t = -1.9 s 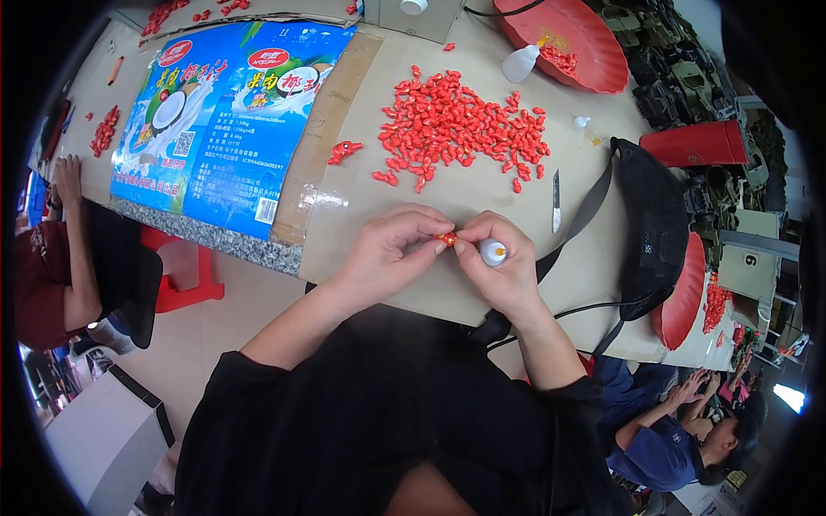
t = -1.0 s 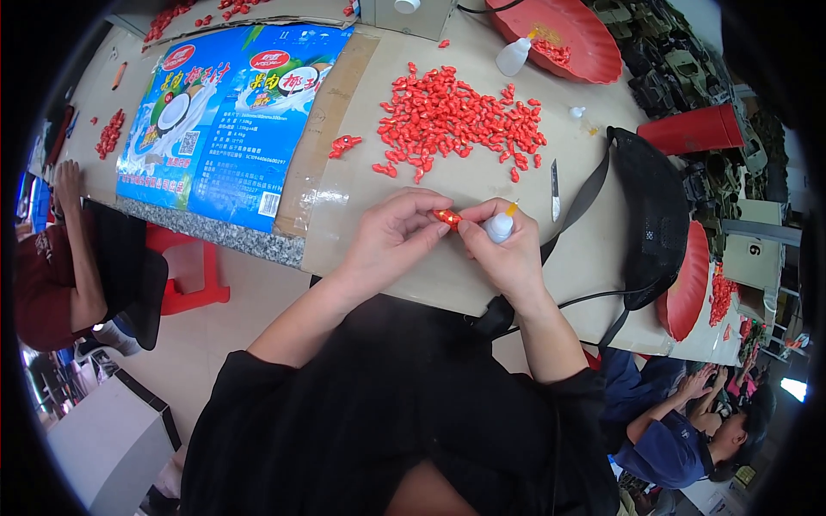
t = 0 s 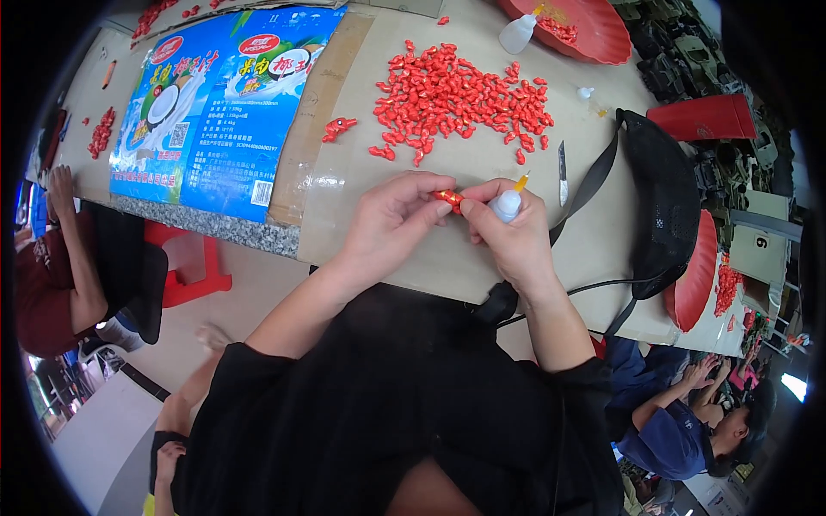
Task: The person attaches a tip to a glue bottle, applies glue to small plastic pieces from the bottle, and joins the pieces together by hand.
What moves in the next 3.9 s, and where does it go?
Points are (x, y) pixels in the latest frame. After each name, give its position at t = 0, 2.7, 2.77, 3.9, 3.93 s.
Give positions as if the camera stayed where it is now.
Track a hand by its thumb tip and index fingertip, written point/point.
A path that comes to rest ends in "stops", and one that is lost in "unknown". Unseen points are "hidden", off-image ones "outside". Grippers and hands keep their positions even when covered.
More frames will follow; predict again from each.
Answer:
white glue bottle with yellow tip: (507, 204) (499, 209) (500, 206) (492, 195) (492, 195)

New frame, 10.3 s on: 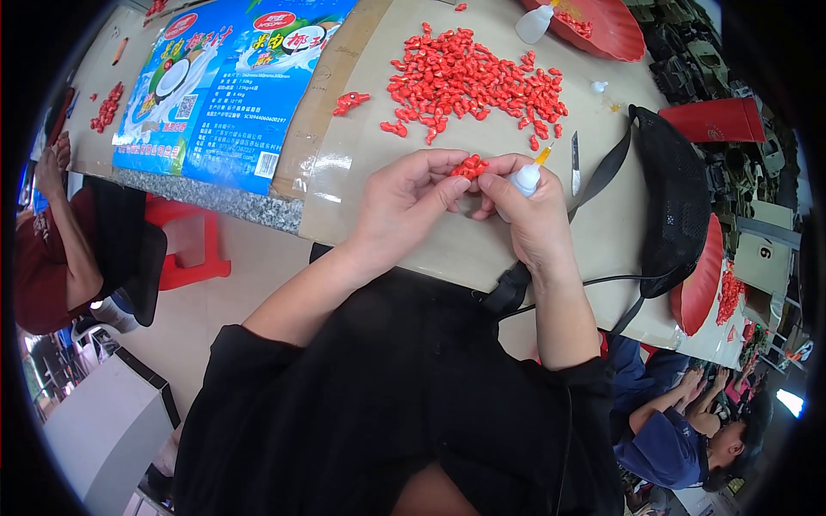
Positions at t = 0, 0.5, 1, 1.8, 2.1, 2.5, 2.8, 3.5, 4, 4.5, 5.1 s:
white glue bottle with yellow tip: (525, 179) (524, 180) (524, 183) (521, 188) (521, 192) (515, 189) (516, 192) (513, 195) (512, 194) (517, 187) (514, 185)
cluster of joined red plastic pieces: (470, 168) (471, 167) (467, 174) (461, 178) (460, 177) (457, 175) (457, 182) (454, 186) (454, 187) (457, 180) (452, 180)
left hand: (465, 185)/(470, 159) (460, 183)/(470, 158) (450, 168)/(466, 165) (452, 176)/(462, 168) (451, 178)/(462, 166) (454, 185)/(467, 162) (454, 193)/(469, 171) (452, 197)/(466, 178) (453, 196)/(467, 177) (454, 188)/(466, 171) (447, 180)/(459, 169)
right hand: (486, 178)/(480, 172) (485, 180)/(481, 174) (486, 178)/(481, 160) (478, 186)/(480, 181) (478, 188)/(481, 183) (474, 188)/(478, 184) (472, 193)/(479, 194) (469, 197)/(477, 198) (469, 196)/(475, 198) (473, 188)/(477, 189) (472, 184)/(469, 185)

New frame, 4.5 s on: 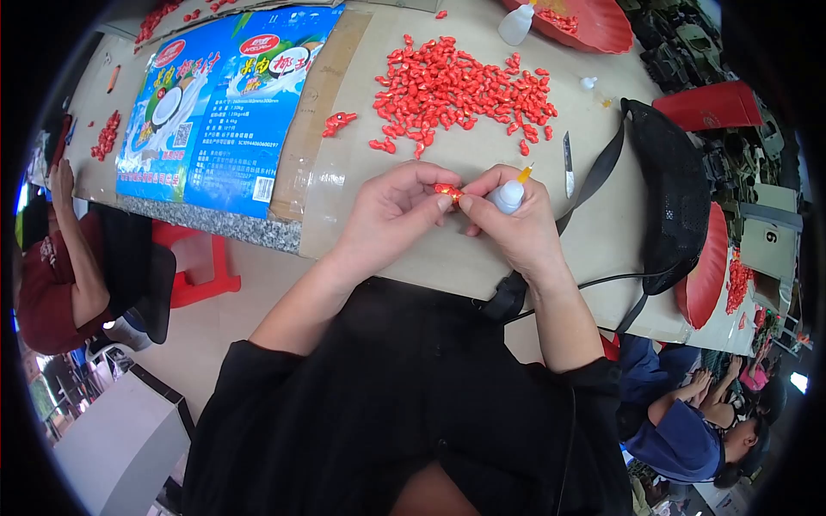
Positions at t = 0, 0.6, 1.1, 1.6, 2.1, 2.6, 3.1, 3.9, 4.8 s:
white glue bottle with yellow tip: (508, 195) (505, 193) (507, 192) (499, 193) (499, 202) (514, 185) (538, 166) (563, 166) (523, 195)
cluster of joined red plastic pieces: (448, 192) (443, 193) (443, 196) (440, 193) (434, 208) (426, 191) (427, 181) (431, 171) (429, 170)
left hand: (446, 201)/(456, 182) (438, 193)/(450, 181) (436, 195)/(449, 183) (441, 197)/(447, 179) (427, 205)/(442, 193) (413, 200)/(425, 177) (412, 189)/(420, 169) (421, 183)/(427, 158) (429, 187)/(428, 158)
right hand: (465, 200)/(469, 200) (463, 196)/(461, 197) (464, 200)/(461, 201) (459, 196)/(459, 196) (454, 211)/(452, 208) (479, 179)/(485, 175) (519, 164)/(519, 147) (585, 179)/(571, 144) (509, 204)/(535, 176)

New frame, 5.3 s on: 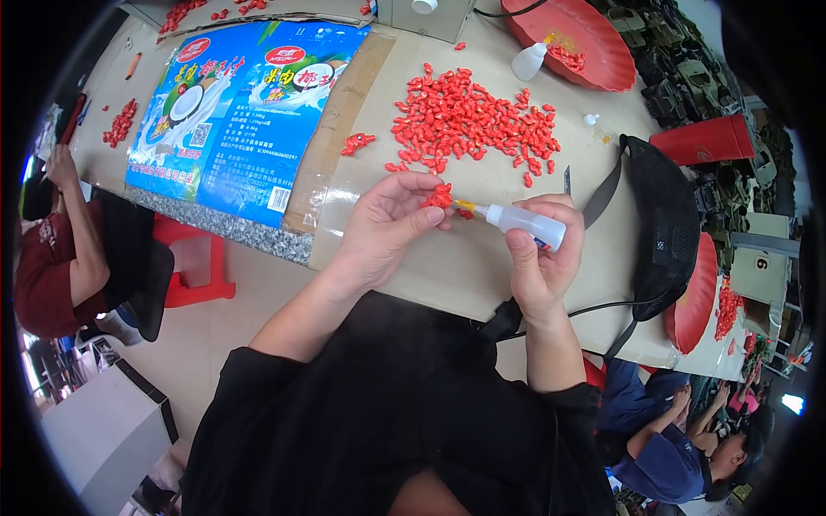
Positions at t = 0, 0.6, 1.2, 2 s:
white glue bottle with yellow tip: (525, 224) (526, 208) (519, 210) (517, 210)
right hand: (514, 234)/(535, 208) (538, 203)/(532, 192) (526, 209)/(525, 192) (522, 209)/(522, 194)

